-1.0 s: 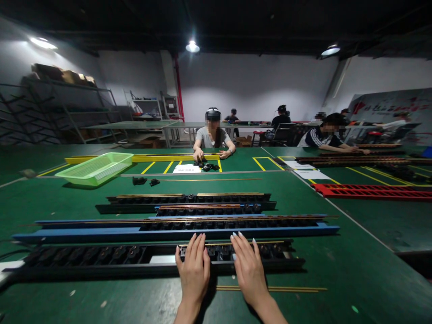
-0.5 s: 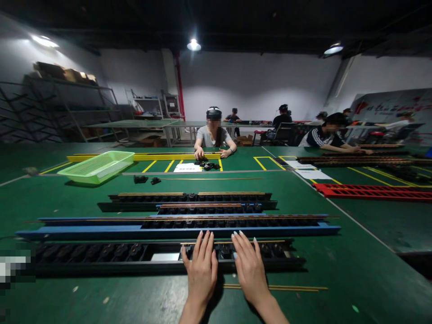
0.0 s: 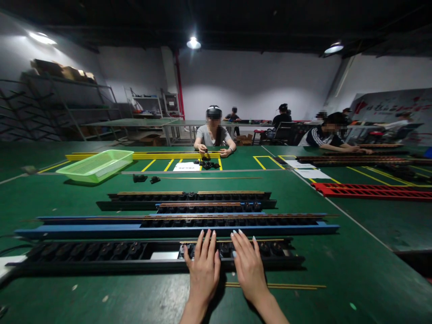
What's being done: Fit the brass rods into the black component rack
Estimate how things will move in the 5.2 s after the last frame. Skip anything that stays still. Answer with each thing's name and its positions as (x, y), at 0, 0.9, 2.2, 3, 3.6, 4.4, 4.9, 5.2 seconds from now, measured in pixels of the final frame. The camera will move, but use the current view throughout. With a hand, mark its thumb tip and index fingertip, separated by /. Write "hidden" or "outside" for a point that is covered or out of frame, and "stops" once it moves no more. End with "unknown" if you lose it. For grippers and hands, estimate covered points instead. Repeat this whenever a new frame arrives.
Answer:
left hand: (214, 251)/(217, 233) (225, 257)/(229, 238) (230, 260)/(233, 240) stops
right hand: (238, 253)/(230, 234) (237, 254)/(230, 235) (237, 254)/(236, 233) (245, 251)/(242, 233) (250, 249)/(246, 232) (256, 246)/(252, 230) (262, 244)/(258, 230) (266, 242)/(262, 230)

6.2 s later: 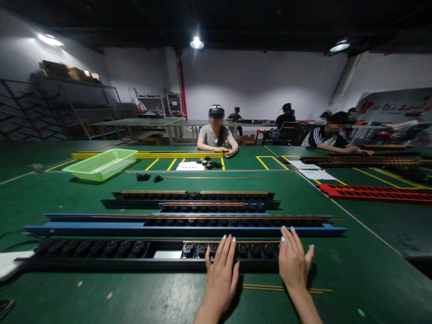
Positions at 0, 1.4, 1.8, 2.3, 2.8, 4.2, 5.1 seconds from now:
right hand: (283, 243)/(281, 228) (270, 245)/(267, 230) (269, 246)/(266, 231) (263, 248)/(259, 232) (258, 249)/(253, 232) (249, 255)/(247, 233) (244, 260)/(237, 239)

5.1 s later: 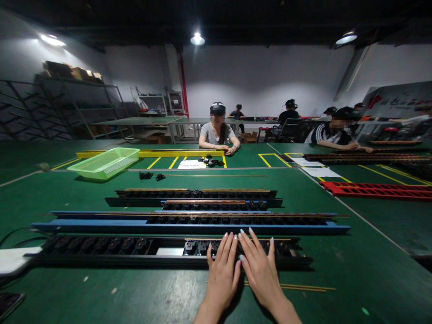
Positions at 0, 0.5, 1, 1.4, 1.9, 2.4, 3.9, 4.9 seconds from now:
left hand: (233, 260)/(238, 239) (231, 261)/(237, 239) (229, 259)/(234, 237) (228, 255)/(229, 235) (221, 250)/(220, 231) (215, 248)/(215, 230) (204, 243)/(204, 229) (198, 240)/(197, 225)

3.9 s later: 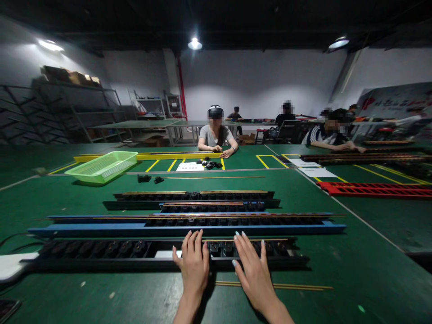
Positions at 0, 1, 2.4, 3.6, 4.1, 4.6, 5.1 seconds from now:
left hand: (202, 244)/(202, 231) (196, 242)/(195, 227) (211, 248)/(212, 231) (219, 252)/(220, 234) (221, 253)/(222, 235) (223, 254)/(225, 236) (228, 257)/(231, 237)

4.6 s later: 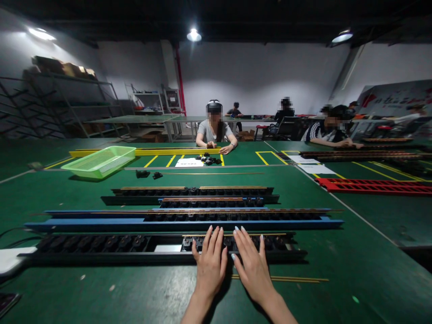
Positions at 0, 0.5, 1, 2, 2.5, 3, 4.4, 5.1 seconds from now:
left hand: (222, 248)/(225, 230) (227, 250)/(231, 232) (227, 252)/(232, 232) stops

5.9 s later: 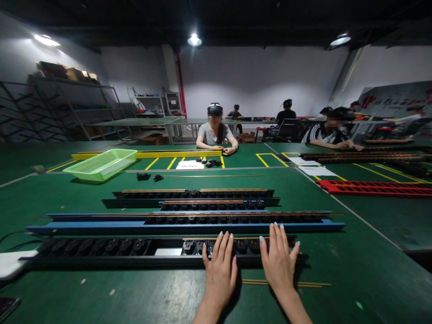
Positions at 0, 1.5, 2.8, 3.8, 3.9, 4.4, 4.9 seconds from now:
right hand: (262, 242)/(270, 226) (264, 242)/(272, 226) (250, 247)/(256, 227) (238, 255)/(243, 232) (238, 254)/(243, 232) (235, 258)/(237, 235) (234, 257)/(236, 234)

